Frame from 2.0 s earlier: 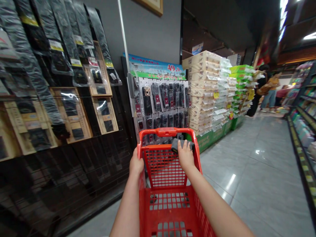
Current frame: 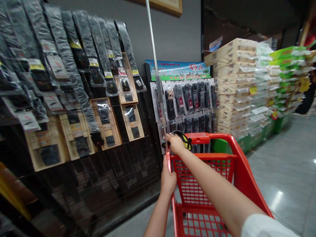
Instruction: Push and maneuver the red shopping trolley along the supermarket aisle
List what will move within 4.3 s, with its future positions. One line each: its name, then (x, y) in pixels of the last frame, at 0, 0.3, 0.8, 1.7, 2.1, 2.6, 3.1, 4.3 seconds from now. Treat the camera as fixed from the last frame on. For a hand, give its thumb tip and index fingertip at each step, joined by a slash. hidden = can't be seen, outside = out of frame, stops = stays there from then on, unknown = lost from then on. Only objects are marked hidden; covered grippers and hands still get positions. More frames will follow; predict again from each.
red shopping trolley: (206, 194) (203, 197) (204, 199) (202, 190) (202, 190) (207, 198) (209, 208) (219, 231)
grey and yellow cleaning cloth: (179, 140) (171, 146) (171, 147) (160, 73) (157, 95) (168, 143) (169, 154) (185, 224)
left hand: (175, 173)/(168, 152) (175, 172)/(168, 152) (158, 163)/(167, 154) (171, 164)/(167, 156) (171, 164)/(168, 156) (164, 164)/(169, 156) (157, 165)/(172, 159) (155, 161)/(172, 157)
right hand: (171, 142)/(164, 139) (176, 148)/(166, 144) (173, 152)/(168, 151) (163, 89)/(159, 71) (162, 108)/(153, 96) (177, 151)/(164, 146) (174, 163)/(167, 156) (192, 215)/(171, 206)

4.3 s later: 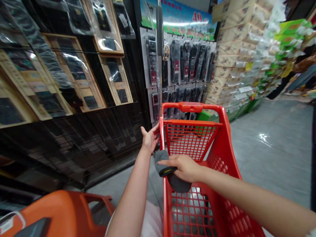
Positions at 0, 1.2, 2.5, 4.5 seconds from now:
red shopping trolley: (194, 172) (188, 161) (190, 150) (188, 164)
grey and yellow cleaning cloth: (169, 170) (164, 139) (164, 125) (166, 142)
left hand: (143, 126)/(161, 123) (150, 126)/(158, 121) (155, 121)/(159, 116) (152, 123)/(157, 119)
right hand: (175, 165)/(158, 160) (161, 142)/(159, 134) (159, 133)/(159, 126) (161, 146)/(160, 140)

